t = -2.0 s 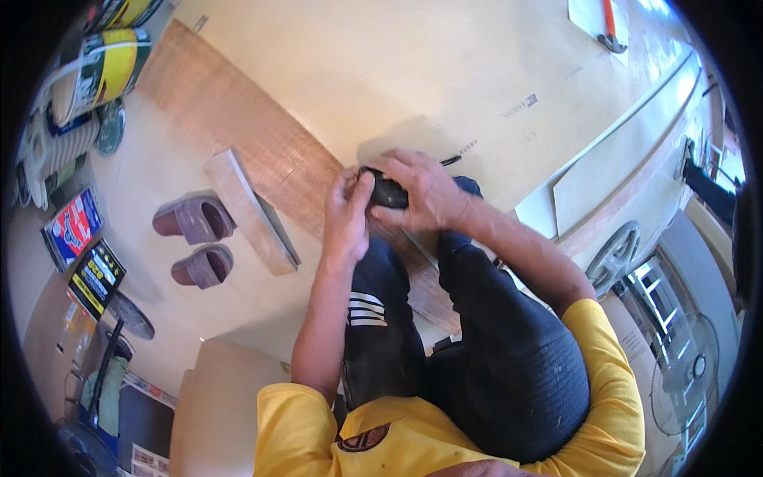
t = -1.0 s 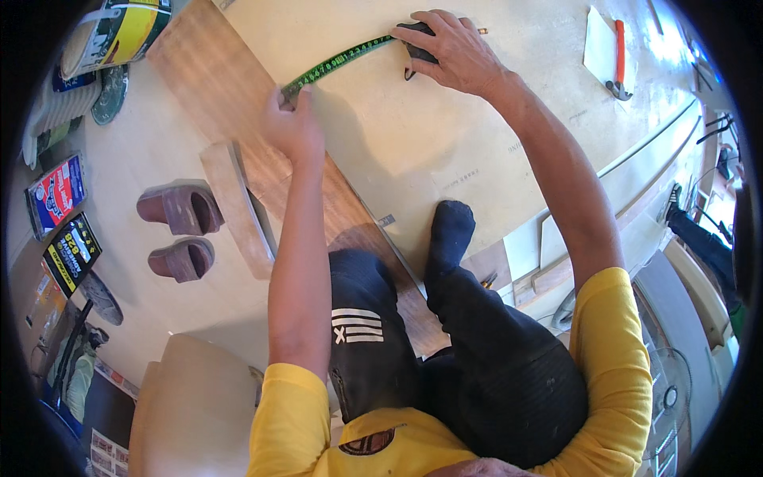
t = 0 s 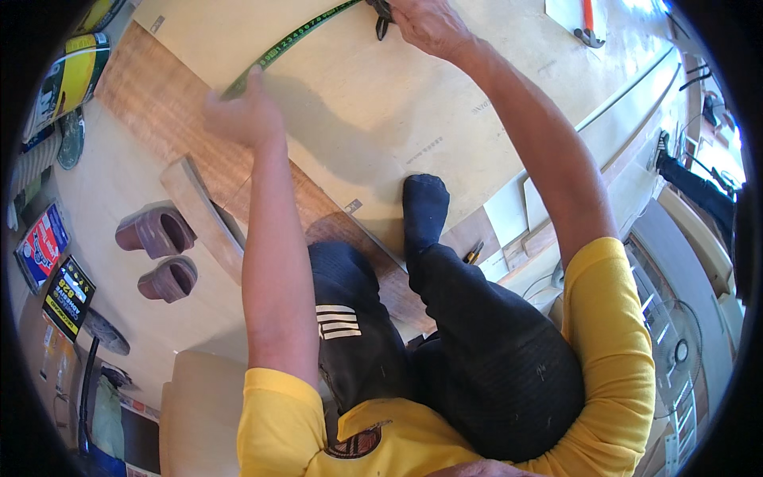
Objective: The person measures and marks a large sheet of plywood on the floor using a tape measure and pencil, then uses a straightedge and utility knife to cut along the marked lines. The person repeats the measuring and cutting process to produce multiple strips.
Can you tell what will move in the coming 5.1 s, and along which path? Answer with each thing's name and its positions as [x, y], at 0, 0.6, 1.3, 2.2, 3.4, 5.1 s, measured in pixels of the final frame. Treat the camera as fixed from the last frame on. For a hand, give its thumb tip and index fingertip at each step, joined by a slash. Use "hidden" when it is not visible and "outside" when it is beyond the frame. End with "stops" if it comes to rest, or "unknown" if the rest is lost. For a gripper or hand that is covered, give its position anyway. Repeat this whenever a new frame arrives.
black tape measure with green blade: [384, 6] [413, 6] [425, 11] [420, 9] [418, 7] [523, 254]
yellow pencil: [385, 17] [375, 62] [340, 17] [327, 24] [349, 6] [482, 271]
flat wooden straightedge: [205, 221] [205, 221] [205, 221] [205, 221] [205, 221] [221, 247]
left hand: [255, 70]/[234, 82] [259, 70]/[219, 91] [267, 66]/[219, 88] [261, 67]/[224, 84] [263, 74]/[222, 97] [225, 239]/[180, 221]
right hand: [391, 7]/outside [322, 38]/[313, 38] [315, 37]/[315, 31] [308, 45]/[308, 36] [321, 25]/[319, 22] [490, 276]/[495, 260]

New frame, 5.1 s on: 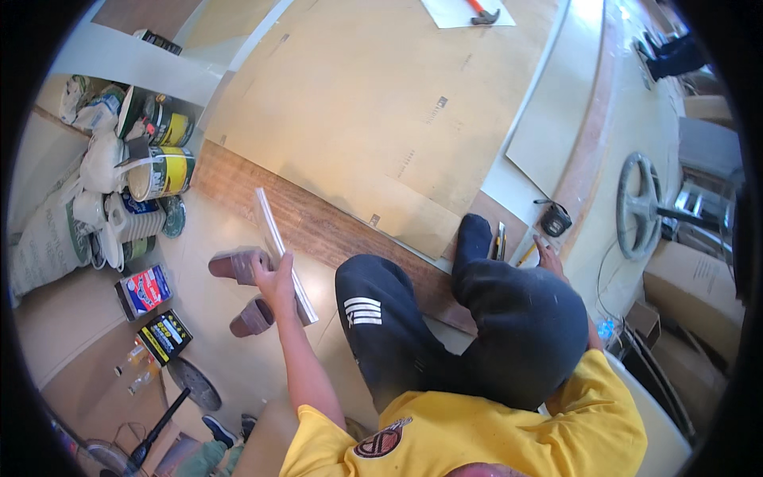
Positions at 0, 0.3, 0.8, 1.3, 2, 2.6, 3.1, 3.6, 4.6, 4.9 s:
yellow pencil: [527, 254] [527, 236] stops
flat wooden straightedge: [285, 256] [323, 182] [342, 169] [336, 171] [341, 173] stops
left hand: [287, 251]/[258, 248] [324, 169]/[283, 182] [303, 158]/[275, 161] [295, 155]/[275, 150] [300, 157]/[275, 153] stops
right hand: [539, 257]/[536, 239] [463, 222]/[463, 199] [386, 222]/[390, 183] [391, 214]/[385, 183] [394, 217]/[398, 186] stops

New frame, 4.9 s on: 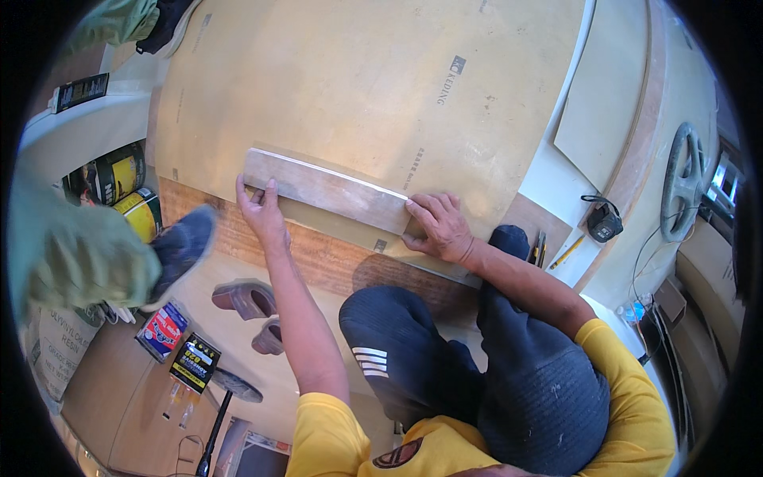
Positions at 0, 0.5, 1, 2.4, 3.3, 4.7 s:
yellow and black utility knife: [539, 249] [539, 249] [539, 249] [539, 249] [563, 239] [277, 150]
large thin plywood sheet: [367, 74] [367, 74] [367, 74] [379, 66] [362, 91] [362, 91]
left hand: [272, 182]/[242, 175] [272, 181]/[244, 176] [271, 182]/[245, 179] [287, 171]/[265, 170] [293, 173]/[272, 169] [329, 160]/[285, 169]
right hand: [412, 237]/[409, 203] [412, 237]/[409, 204] [410, 238]/[408, 204] [523, 176]/[514, 171] [549, 239]/[555, 229] [296, 160]/[303, 150]

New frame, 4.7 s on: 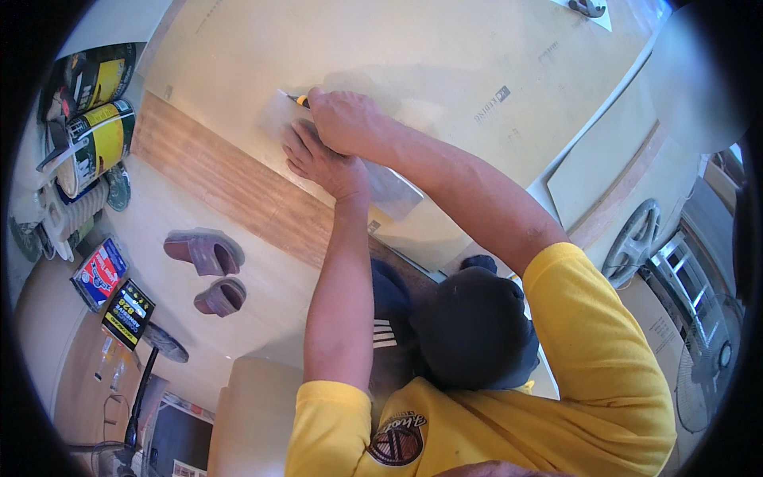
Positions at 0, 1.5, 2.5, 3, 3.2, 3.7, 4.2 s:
yellow and black utility knife: [305, 101] [316, 100] [340, 124] [398, 169] [417, 185] [427, 194] [343, 106]
left hand: [346, 128]/[297, 123] [330, 135]/[297, 124] [331, 135]/[297, 124] [322, 137]/[295, 122] [323, 139]/[295, 122] [322, 138]/[293, 123] [328, 135]/[296, 124]
right hand: [320, 118]/[330, 110] [320, 113]/[337, 113] [347, 138]/[359, 135] [404, 183]/[416, 179] [421, 197]/[432, 192] [434, 206]/[441, 203] [348, 120]/[364, 119]

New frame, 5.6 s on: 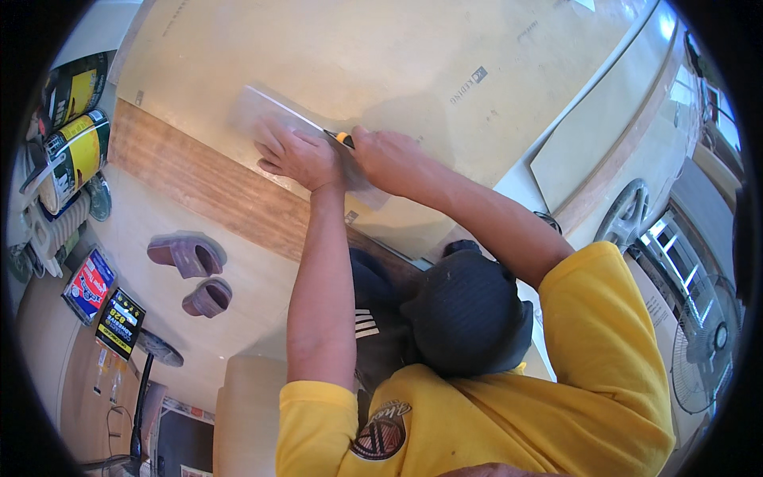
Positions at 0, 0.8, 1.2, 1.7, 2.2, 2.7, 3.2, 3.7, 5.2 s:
yellow and black utility knife: [346, 140] [401, 177] [347, 95] [278, 96] [275, 96] [355, 147] [401, 180] [411, 180] [309, 115]
left hand: [296, 130]/[267, 118] [292, 133]/[266, 120] [296, 133]/[268, 119] [321, 122]/[268, 120] [320, 121]/[271, 117] [293, 133]/[267, 118] [289, 132]/[263, 118] [293, 131]/[265, 118] [303, 125]/[268, 118]
right hand: [360, 152]/[367, 147] [408, 188]/[420, 184] [368, 121]/[382, 116] [288, 109]/[303, 105] [294, 113]/[303, 104] [369, 161]/[377, 155] [410, 192]/[420, 188] [416, 188]/[428, 184] [325, 134]/[330, 129]

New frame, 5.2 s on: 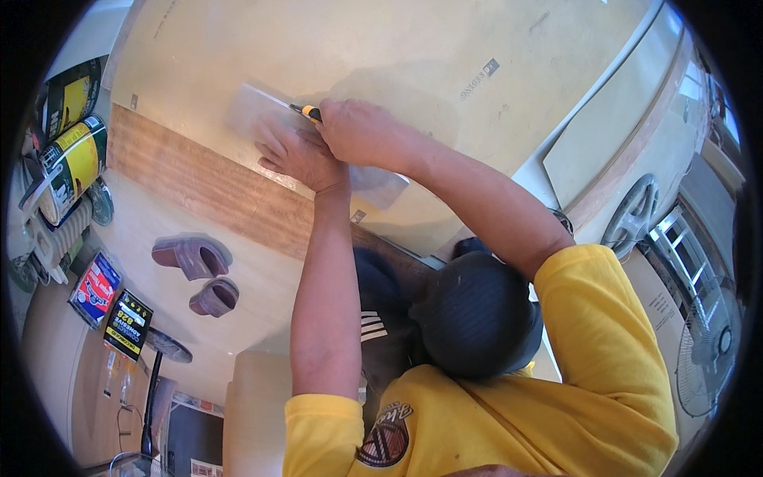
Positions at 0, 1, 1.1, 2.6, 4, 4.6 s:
yellow and black utility knife: [311, 112] [377, 162] [383, 165] [362, 147] [323, 122] [408, 177]
left hand: [305, 122]/[269, 116] [297, 137]/[266, 122] stops
right hand: [329, 131]/[334, 126] [389, 178]/[402, 173] [391, 179]/[404, 174] [374, 161]/[387, 156] [334, 135]/[348, 132] [412, 188]/[422, 183]

